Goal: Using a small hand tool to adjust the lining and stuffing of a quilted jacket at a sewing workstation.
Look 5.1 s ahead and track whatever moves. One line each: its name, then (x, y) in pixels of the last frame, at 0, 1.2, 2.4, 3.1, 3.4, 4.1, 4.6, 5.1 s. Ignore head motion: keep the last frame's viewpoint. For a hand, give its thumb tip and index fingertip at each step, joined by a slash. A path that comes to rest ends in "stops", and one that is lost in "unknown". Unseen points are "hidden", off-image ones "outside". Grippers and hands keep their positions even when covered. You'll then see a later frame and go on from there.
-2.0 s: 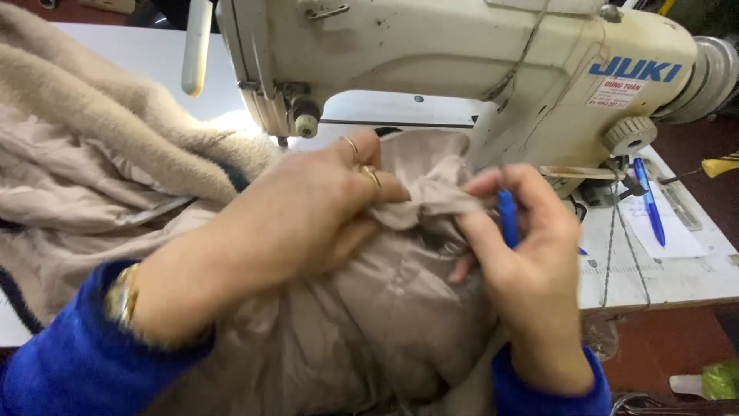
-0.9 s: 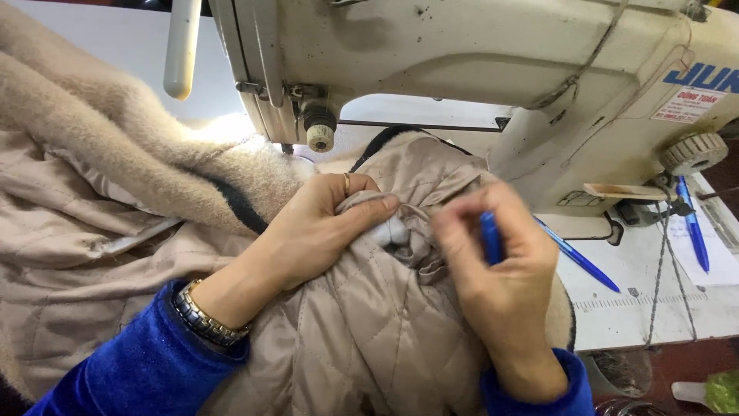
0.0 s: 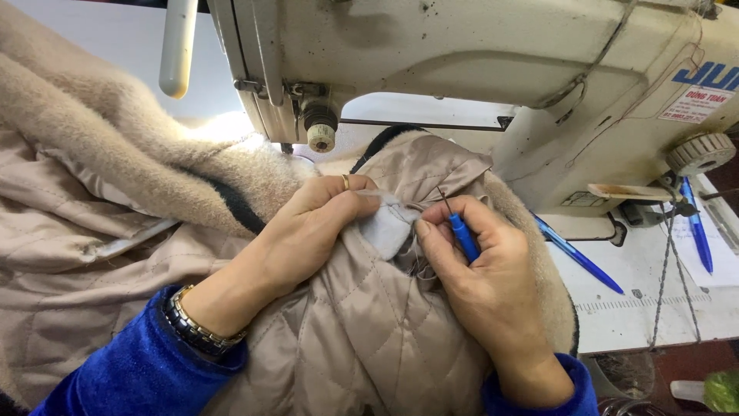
blue seam ripper: (461, 231) (452, 268) (440, 261) (436, 258) (437, 259) (451, 276) (448, 270) (437, 260)
left hand: (379, 199)/(366, 220) (383, 188)/(391, 218) (383, 190)/(396, 215) (385, 193)/(393, 220) stops
right hand: (420, 226)/(423, 233) (417, 235)/(405, 207) (411, 239)/(406, 209) (408, 245)/(407, 211) (407, 244)/(406, 208) (417, 241)/(407, 210) (413, 242)/(408, 210) (409, 243)/(405, 213)

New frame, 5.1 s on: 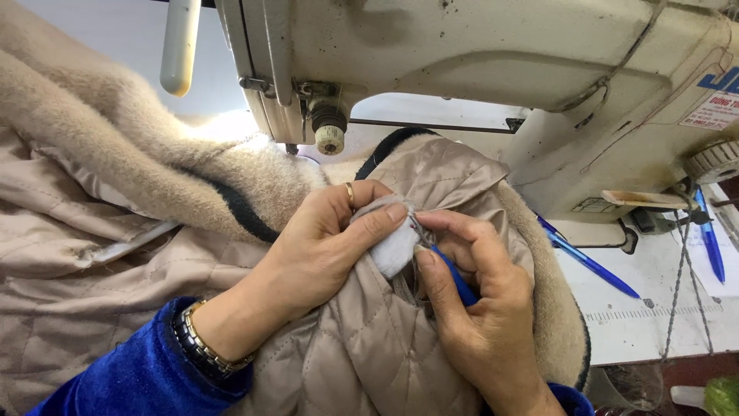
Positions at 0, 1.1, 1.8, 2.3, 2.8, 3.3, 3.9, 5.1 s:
beige fleece jacket with quilted lining: (361, 295) (361, 301) (362, 298) (360, 297) (362, 296) (362, 296) (366, 312) (361, 300)
blue seam ripper: (451, 272) (462, 285) (423, 234) (463, 292) (464, 293) (465, 293) hidden (460, 297)
left hand: (402, 208)/(405, 229) (408, 217)/(405, 235) (406, 215)/(403, 232) (407, 211)/(423, 227) (407, 213)/(426, 223) (406, 212)/(411, 230) (420, 237)/(412, 253) (395, 205)/(398, 227)
right hand: (422, 254)/(418, 221) (426, 249)/(415, 223) (426, 249)/(417, 223) (426, 253)/(417, 217) (427, 253)/(418, 217) (428, 250)/(419, 216) (429, 237)/(424, 239) (424, 257)/(417, 225)

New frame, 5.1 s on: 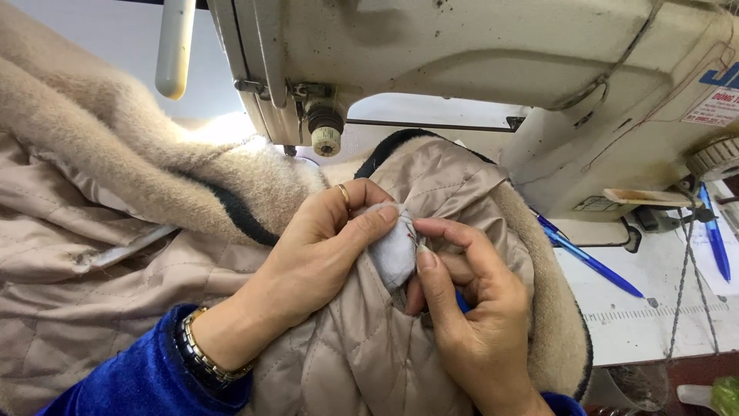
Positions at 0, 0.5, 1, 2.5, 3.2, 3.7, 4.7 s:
blue seam ripper: (460, 298) (460, 299) (462, 299) (460, 300) (456, 296) (445, 278) (437, 257)
left hand: (393, 206)/(396, 228) (394, 209)/(395, 228) (400, 216)/(399, 228) (399, 215)/(397, 229) (396, 216)/(398, 233) (403, 221)/(401, 237) (397, 213)/(393, 224)
right hand: (423, 258)/(416, 227) (424, 258)/(414, 226) (428, 255)/(414, 228) (423, 257)/(413, 227) (419, 259)/(412, 235) (414, 260)/(422, 228) (450, 256)/(427, 233)

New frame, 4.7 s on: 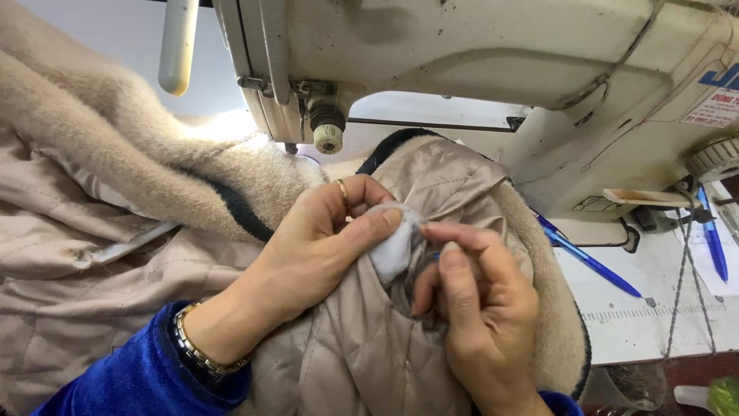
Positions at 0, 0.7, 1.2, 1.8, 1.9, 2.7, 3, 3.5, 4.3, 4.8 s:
blue seam ripper: (439, 255) (465, 305) (463, 304) (460, 303) stops
left hand: (399, 212)/(395, 223) (408, 235)/(396, 225) (407, 235)/(394, 228) (406, 237)/(392, 227) (405, 236)/(393, 228) (395, 221)/(396, 232) stops
right hand: (451, 254)/(429, 232) (431, 257)/(415, 229) (428, 258)/(414, 229) (423, 258)/(411, 231) stops

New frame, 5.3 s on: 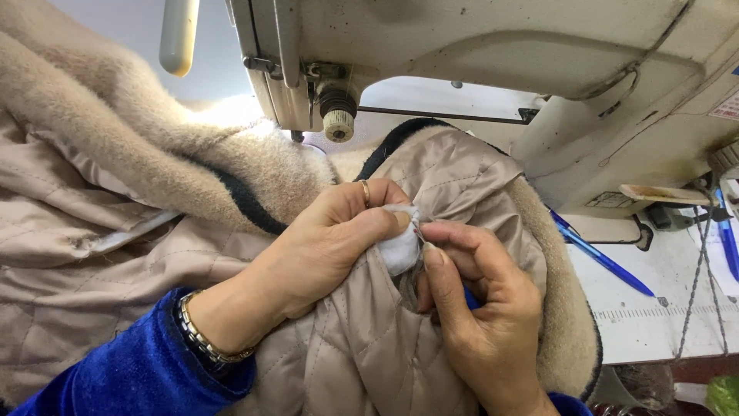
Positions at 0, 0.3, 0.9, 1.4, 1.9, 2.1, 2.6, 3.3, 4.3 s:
right hand: (432, 253)/(424, 233) (430, 254)/(419, 231) (429, 257)/(418, 219) (433, 252)/(422, 214) (435, 252)/(423, 214) (434, 253)/(423, 214) (434, 253)/(421, 218) (433, 253)/(424, 218) (442, 253)/(427, 221)

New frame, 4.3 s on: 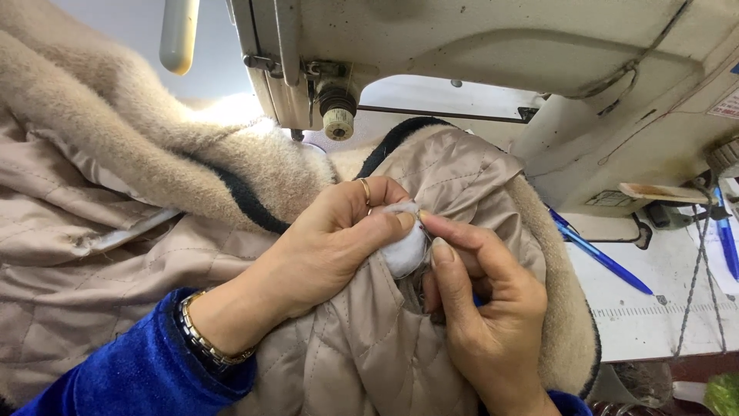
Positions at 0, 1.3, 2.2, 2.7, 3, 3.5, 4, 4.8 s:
beige fleece jacket with quilted lining: (366, 297) (368, 298) (368, 298) (371, 303) stops
blue seam ripper: (476, 300) (477, 301) (477, 302) (485, 267) (490, 272) (484, 264) (513, 262) (489, 254)
left hand: (412, 213)/(413, 227) (415, 215)/(410, 223) (413, 217)/(409, 223) (417, 226)/(410, 231) (421, 231)/(410, 237) (420, 243)/(411, 241) (415, 225)/(407, 231) (417, 235)/(410, 238)
right hand: (442, 251)/(427, 220) (440, 254)/(426, 219) (440, 252)/(426, 219) (452, 246)/(451, 231) (452, 251)/(455, 240) (436, 245)/(438, 236) (482, 244)/(478, 241) (466, 241)/(451, 234)

